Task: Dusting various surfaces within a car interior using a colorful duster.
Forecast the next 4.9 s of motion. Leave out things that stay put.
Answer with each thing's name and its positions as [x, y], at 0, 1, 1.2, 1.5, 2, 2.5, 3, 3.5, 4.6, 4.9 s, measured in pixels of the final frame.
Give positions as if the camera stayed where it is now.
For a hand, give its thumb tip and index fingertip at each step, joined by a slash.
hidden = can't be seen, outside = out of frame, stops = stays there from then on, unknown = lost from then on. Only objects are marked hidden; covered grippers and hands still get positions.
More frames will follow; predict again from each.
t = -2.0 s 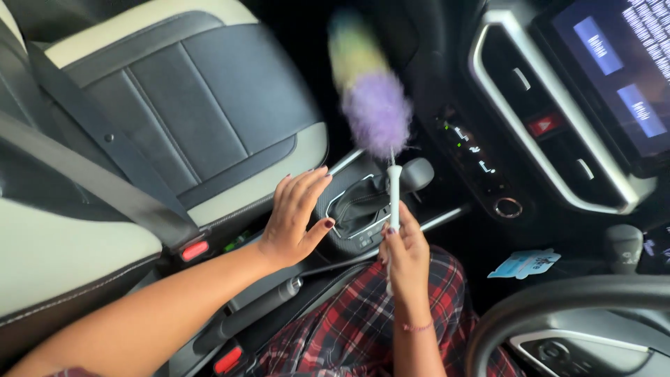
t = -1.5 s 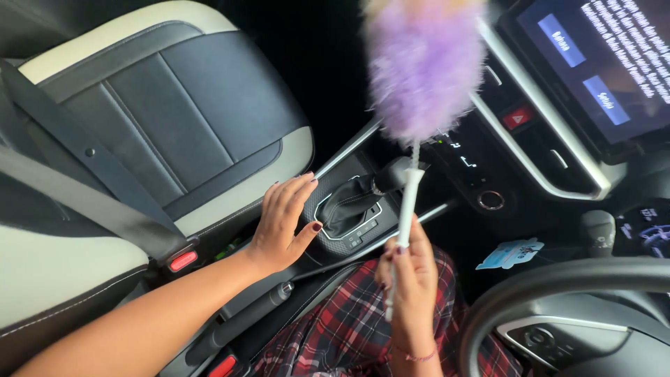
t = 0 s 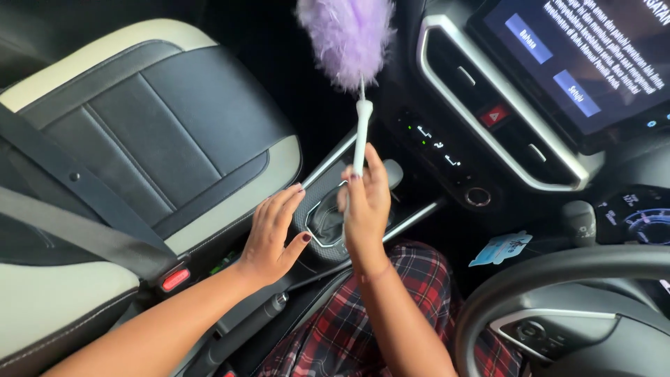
rainbow feather duster with white handle: [349, 47] [398, 104] [397, 99] [358, 31] [401, 105] [364, 82] [264, 169] [285, 142] [417, 108] [382, 122]
left hand: [309, 235]/[300, 192] [308, 235]/[299, 191] [308, 236]/[300, 192] [307, 236]/[298, 193] [309, 239]/[303, 197] [305, 240]/[299, 199] [322, 253]/[332, 234] [322, 245]/[325, 229] [320, 254]/[323, 230] [320, 254]/[324, 231]
right hand: [356, 175]/[367, 148] [415, 261]/[426, 231] [405, 245]/[420, 220] [384, 155]/[391, 136] [433, 268]/[429, 238] [378, 226]/[379, 200] [356, 315]/[341, 291] [367, 319]/[376, 277] [407, 294]/[426, 262] [390, 294]/[403, 259]

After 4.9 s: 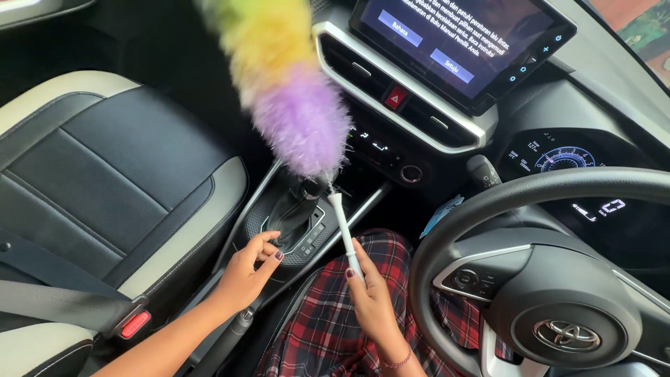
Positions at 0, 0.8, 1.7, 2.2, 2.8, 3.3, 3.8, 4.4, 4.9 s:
rainbow feather duster with white handle: [301, 124] [354, 133] [354, 160] [346, 175] [320, 176] [349, 193] [340, 139] [331, 121] [337, 141]
left hand: [278, 256]/[278, 235] [278, 257]/[279, 237] [280, 257]/[280, 237] [279, 258]/[279, 238] [279, 257]/[280, 239] [281, 261]/[282, 241] [295, 278]/[300, 252] stops
right hand: [348, 274]/[354, 240] [370, 288]/[385, 259] [376, 306]/[390, 281] [374, 297]/[383, 270] [372, 298]/[376, 271] [395, 312]/[393, 308] [411, 257]/[409, 252] [392, 217]/[398, 197] [390, 234]/[392, 213]

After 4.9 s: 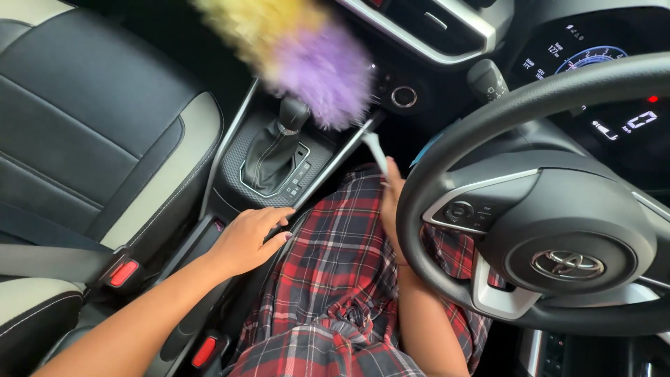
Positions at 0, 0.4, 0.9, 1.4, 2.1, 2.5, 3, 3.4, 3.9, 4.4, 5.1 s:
rainbow feather duster with white handle: [319, 73] [304, 68] [233, 137] [182, 185] [41, 115] outside [15, 190] [22, 188] [116, 169] outside [55, 193]
left hand: [284, 237]/[290, 210] [283, 235]/[287, 209] [282, 233]/[285, 210] [272, 215]/[270, 194] [194, 161]/[136, 155] [236, 199]/[204, 166] [219, 193]/[205, 177] [163, 189]/[166, 187] [198, 202]/[115, 182] [229, 219]/[167, 191] [225, 204]/[166, 176]
right hand: [389, 180]/[390, 157] [376, 191]/[376, 165] [347, 213]/[333, 191] [322, 236]/[308, 215] [250, 253]/[226, 211] [200, 270]/[171, 255] [241, 230]/[215, 208] [244, 221]/[220, 200] [251, 240]/[243, 230] [241, 257]/[232, 254] [271, 218]/[251, 201]

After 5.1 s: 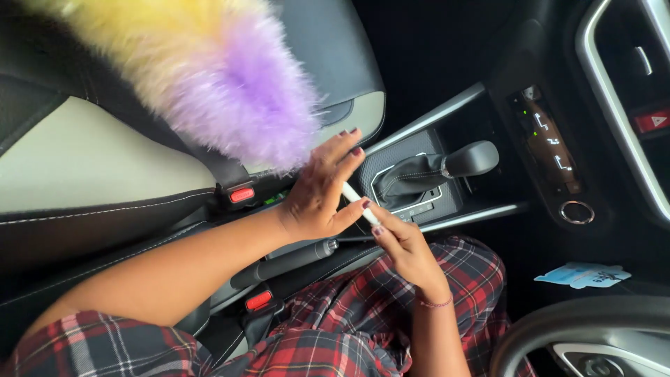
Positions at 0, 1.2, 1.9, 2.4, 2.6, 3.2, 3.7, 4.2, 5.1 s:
rainbow feather duster with white handle: [241, 92] [379, 65] [316, 88] [376, 70] [226, 108] [422, 65] [282, 129] [283, 154] [320, 117]
left hand: [367, 199]/[358, 151] [365, 195]/[360, 142] [363, 194]/[362, 142] [359, 193]/[358, 140] [357, 190]/[355, 137] [356, 191]/[353, 138] [352, 181]/[344, 129] [347, 168]/[337, 124] [351, 172]/[341, 126]
right hand: [376, 230]/[367, 203] [368, 200]/[377, 170] [336, 223]/[338, 196] [356, 203]/[365, 175] [323, 232]/[313, 223] [418, 206]/[419, 180] [358, 271]/[357, 237] [375, 284]/[373, 253] [352, 259]/[356, 227]

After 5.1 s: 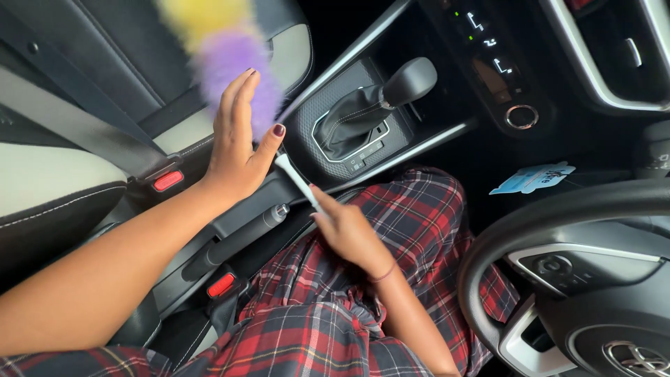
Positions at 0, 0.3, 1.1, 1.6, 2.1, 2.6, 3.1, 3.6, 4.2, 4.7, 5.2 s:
rainbow feather duster with white handle: [236, 71] [260, 52] outside outside outside outside outside [440, 22] [567, 274] outside outside
left hand: [281, 127]/[254, 75] [284, 131]/[258, 78] [279, 131]/[253, 76] [279, 138]/[253, 83] [282, 136]/[262, 83] [304, 149]/[291, 91] [381, 213]/[390, 161] [444, 314]/[472, 244] outside outside outside
right hand: [315, 218]/[311, 185] [332, 196]/[336, 163] [371, 162]/[374, 136] [372, 174]/[376, 146] [389, 181]/[410, 144] [438, 191]/[467, 154] [434, 234]/[468, 207] [408, 283]/[438, 269] outside/[500, 368] outside outside

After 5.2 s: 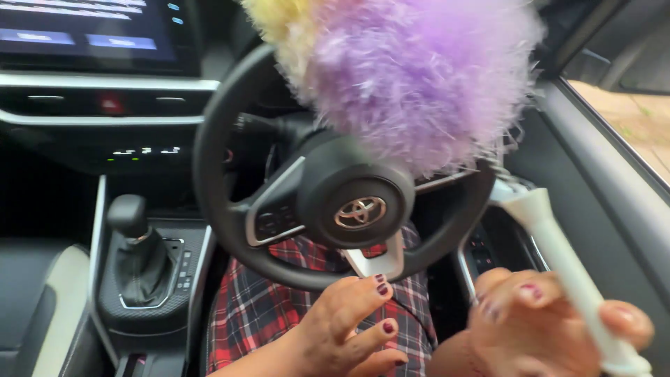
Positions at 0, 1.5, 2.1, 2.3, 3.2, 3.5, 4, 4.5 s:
rainbow feather duster with white handle: [419, 79] outside outside outside outside [488, 14] [478, 11] outside
left hand: [401, 360]/[392, 325] [309, 130]/[268, 52] [277, 100]/[242, 36] [269, 97]/[241, 37] [306, 72]/[289, 19] [292, 67]/[285, 21] [282, 62]/[266, 27] [270, 72]/[253, 36]
right hand: outside/[607, 314] [366, 35]/[366, 18] [377, 64]/[374, 40] [400, 71]/[390, 55] [496, 115]/[492, 103] [542, 105]/[543, 98] [541, 103]/[539, 90] [499, 56]/[497, 46]

